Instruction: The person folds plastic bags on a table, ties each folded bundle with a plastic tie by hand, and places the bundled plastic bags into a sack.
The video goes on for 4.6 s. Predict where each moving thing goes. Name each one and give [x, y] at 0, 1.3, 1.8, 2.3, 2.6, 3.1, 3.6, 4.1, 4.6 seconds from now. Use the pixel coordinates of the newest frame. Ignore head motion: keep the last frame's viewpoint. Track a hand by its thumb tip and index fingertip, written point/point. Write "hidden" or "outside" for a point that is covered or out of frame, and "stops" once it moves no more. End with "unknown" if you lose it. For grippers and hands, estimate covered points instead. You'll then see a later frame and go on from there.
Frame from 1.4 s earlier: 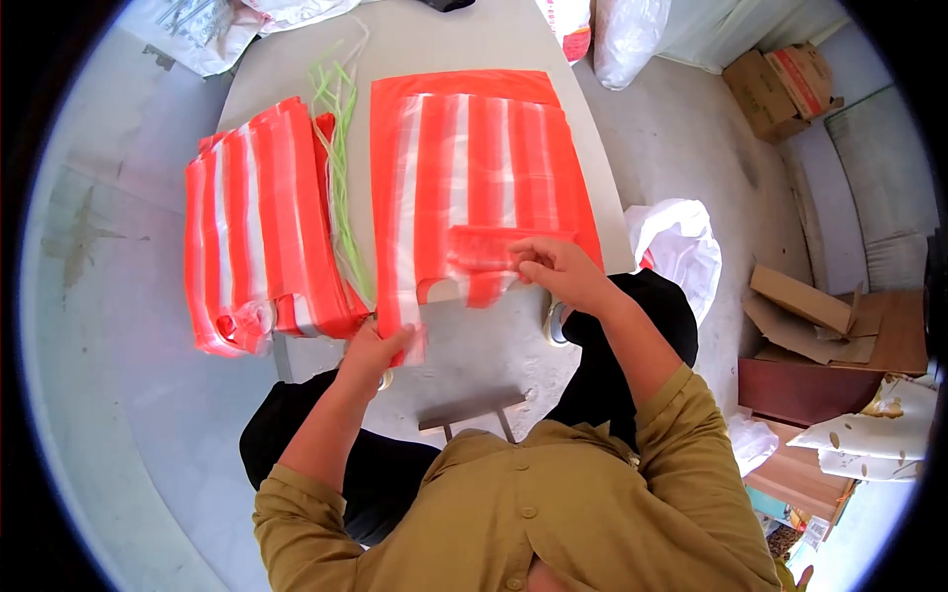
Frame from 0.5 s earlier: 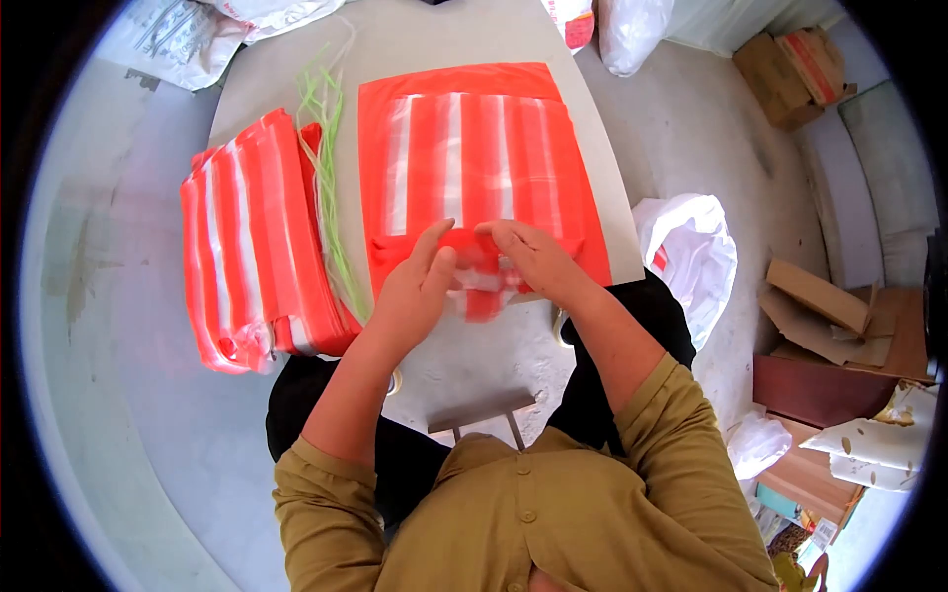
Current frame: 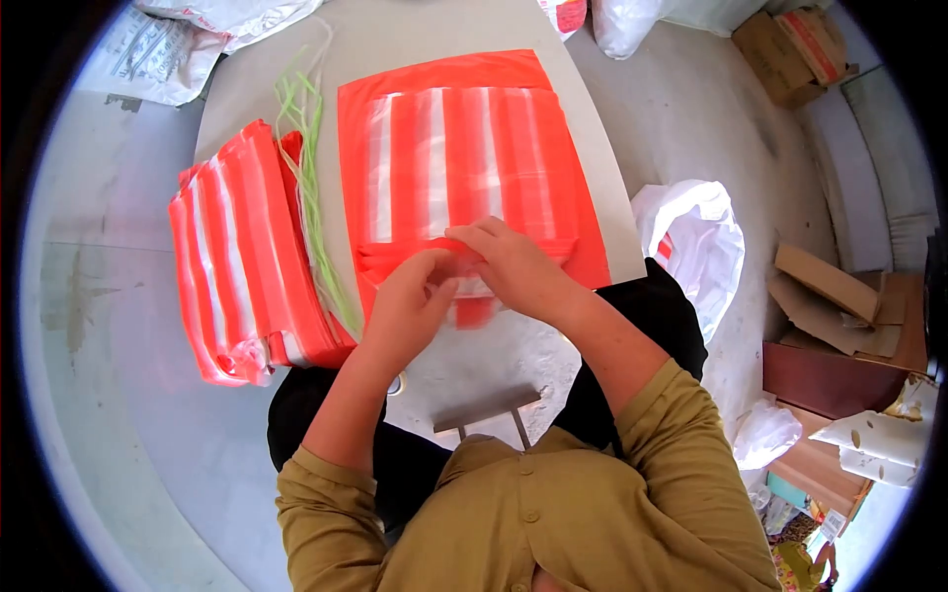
red and white striped plastic bag bundle: [464, 185] [461, 184] [461, 185] [464, 182] [465, 181] [472, 195] [461, 201] stops
left hand: [456, 289]/[452, 256] [441, 292]/[461, 261] [451, 269]/[452, 249] [439, 285]/[451, 256] [426, 284]/[446, 253] [422, 301]/[442, 264] [394, 274]/[390, 264] [370, 293]/[374, 245] [377, 296]/[384, 257]
right hand: [482, 261]/[454, 234] [487, 279]/[487, 267] [486, 274]/[485, 258] [497, 285]/[477, 268] [501, 279]/[478, 257] [509, 289]/[486, 274] [510, 238]/[505, 242] [509, 237]/[509, 241] [511, 250]/[504, 244]

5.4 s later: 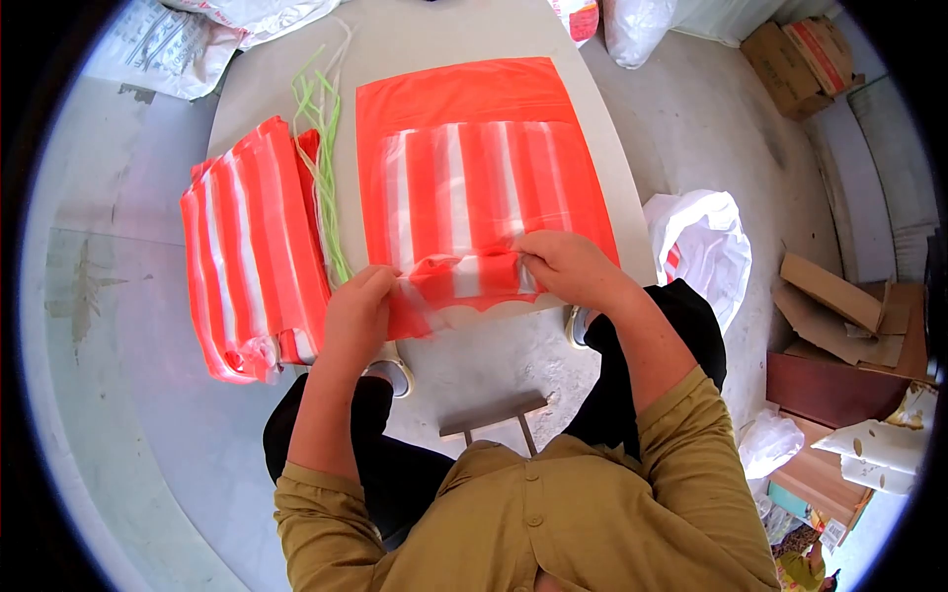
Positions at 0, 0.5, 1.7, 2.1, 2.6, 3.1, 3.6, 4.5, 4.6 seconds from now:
left hand: [383, 290]/[392, 285] [387, 305]/[394, 280] [459, 333]/[457, 298] [460, 328]/[465, 301] [453, 268]/[451, 259] [430, 257]/[420, 234] [422, 279]/[424, 245] [398, 279]/[397, 265] [386, 258]/[379, 240]
right hand: [528, 258]/[519, 251] [527, 254]/[522, 257] [531, 302]/[515, 298] [526, 286]/[514, 281] [523, 242]/[513, 228] [522, 283]/[499, 258] [529, 280]/[500, 254] [585, 232]/[583, 219] [580, 218]/[579, 202]

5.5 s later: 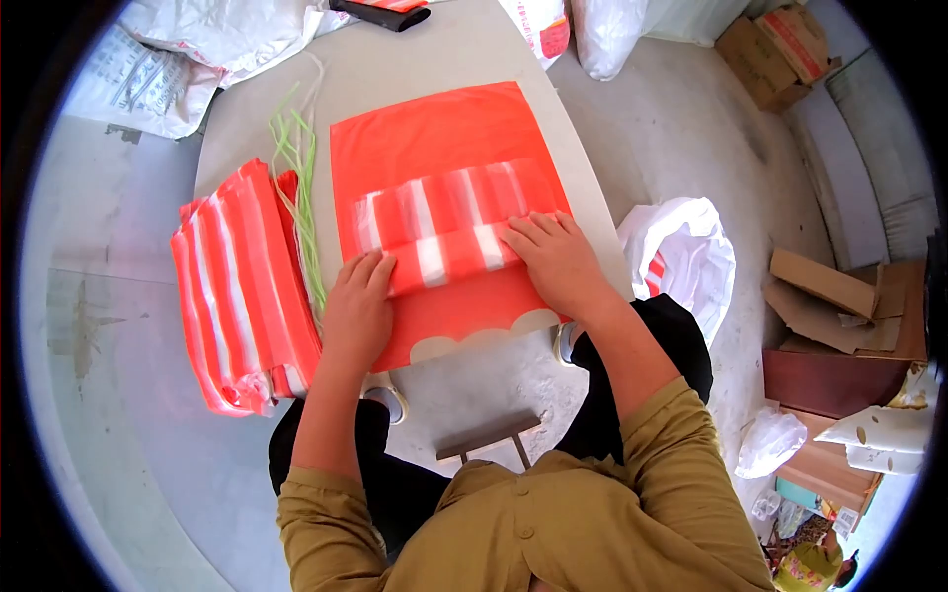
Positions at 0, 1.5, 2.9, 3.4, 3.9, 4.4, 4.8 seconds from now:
red and white striped plastic bag bundle: [450, 229] [453, 267] [441, 266] [442, 267] [451, 264] [450, 264] [441, 267]
pale yellow-green plastic tie: hidden hidden hidden [297, 245] [334, 273] [367, 306] [425, 268]
left hand: [374, 298]/[388, 259] [358, 274]/[350, 270] [355, 287]/[337, 269] [305, 282]/[301, 282] [387, 326]/[386, 320] [423, 364]/[418, 358] [349, 316]/[340, 299]
right hand: [534, 253]/[510, 231] [555, 225]/[561, 216] [494, 293]/[497, 238] [472, 294]/[468, 242] [419, 292]/[410, 240] [394, 321]/[386, 284] [427, 267]/[408, 250]

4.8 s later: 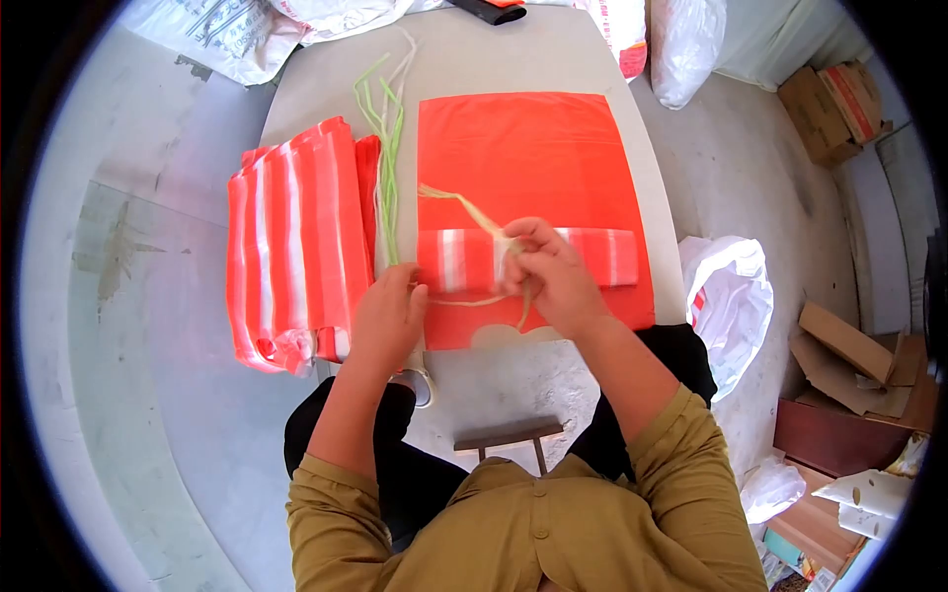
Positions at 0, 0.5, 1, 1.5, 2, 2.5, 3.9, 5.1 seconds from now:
red and white striped plastic bag bundle: [518, 259] [524, 260] [537, 247] [504, 244] [502, 271] stops
pale yellow-green plastic tie: [515, 255] [620, 244] [680, 241] [580, 263] [544, 286] [484, 263] [491, 257] [493, 267]
left hand: [421, 289]/[413, 270] [506, 287]/[522, 258] [520, 262]/[530, 239] [502, 290]/[520, 262] [503, 277]/[500, 261] [484, 280]/[487, 264] [491, 262]/[486, 269] [460, 259]/[451, 259]
right hand: [518, 254]/[503, 234] [620, 235]/[604, 218] [687, 219]/[673, 200] [601, 278]/[589, 276] [568, 289]/[576, 296] [529, 256]/[502, 246] [516, 273]/[503, 245] [529, 273]/[534, 274]

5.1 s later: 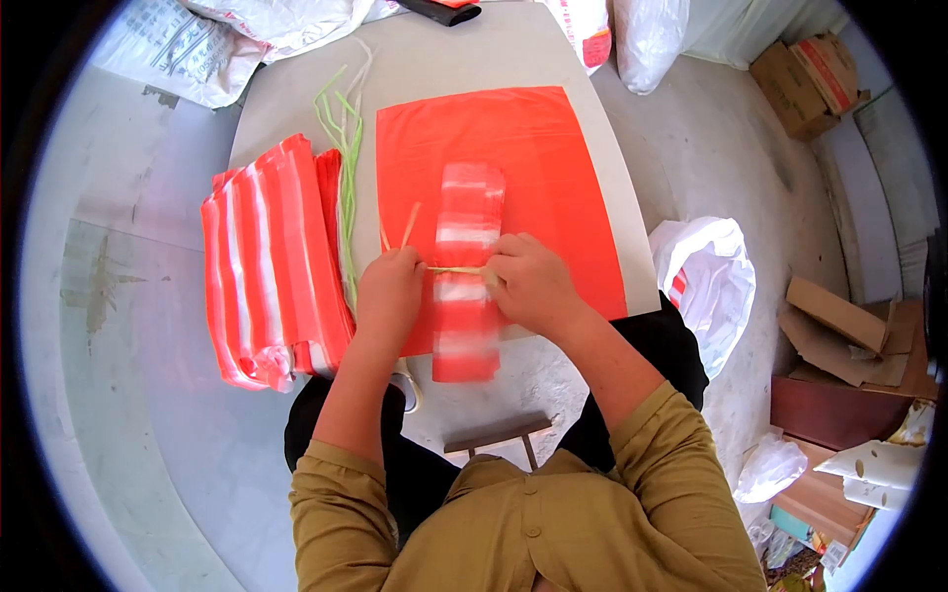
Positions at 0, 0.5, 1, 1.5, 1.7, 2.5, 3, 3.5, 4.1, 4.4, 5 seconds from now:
pale yellow-green plastic tie: [453, 269] [449, 280] [460, 286] [484, 274] [465, 254] [458, 276] [455, 274] [456, 277] [453, 278] [460, 285] [468, 300]
left hand: [421, 264]/[413, 265] [425, 272]/[417, 277] [462, 320]/[469, 321] [451, 283]/[450, 276] [451, 271]/[453, 278] [451, 282]/[451, 285] [448, 276]/[448, 282] [448, 271]/[452, 279] [443, 272]/[444, 274] [434, 262]/[428, 266] [446, 277]/[438, 255]
right hand: [489, 272]/[494, 273] [466, 270]/[473, 288] [454, 295]/[464, 288] [460, 275]/[467, 286] [461, 282]/[461, 277] [467, 280]/[466, 277] [462, 277]/[460, 274] [461, 281]/[453, 275] [463, 282]/[458, 275] [476, 305]/[476, 300] [494, 274]/[508, 223]

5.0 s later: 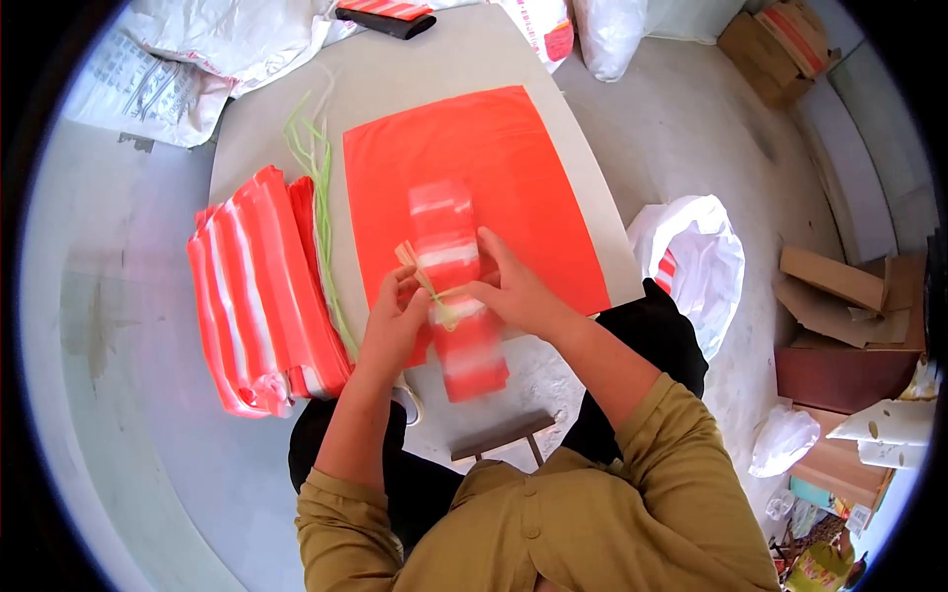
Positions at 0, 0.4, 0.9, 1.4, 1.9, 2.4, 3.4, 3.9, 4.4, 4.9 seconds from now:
red and white striped plastic bag bundle: [455, 292] [416, 298] [426, 285] [442, 283] [434, 291] [429, 298] [450, 296] [759, 228] [689, 302] [648, 293]
pale yellow-green plastic tie: [447, 309] [422, 302] [432, 290] [455, 297] [454, 303] [439, 309] [467, 311] [757, 286] [690, 294] hidden
left hand: [423, 289]/[414, 268] [386, 274]/[423, 266] [369, 249]/[394, 236] [406, 242]/[420, 233] [381, 237]/[385, 223] [351, 241]/[366, 227] [370, 240]/[387, 226] [458, 284]/[446, 247] [473, 308]/[467, 260] [496, 303]/[464, 263]
right hand: [469, 282]/[479, 229] [458, 279]/[462, 234] [451, 301]/[440, 294] [457, 300]/[458, 278] [450, 312]/[446, 292] [464, 344]/[448, 305] [463, 322]/[453, 278] [756, 289]/[767, 226] [693, 292]/[688, 283] [631, 308]/[636, 302]

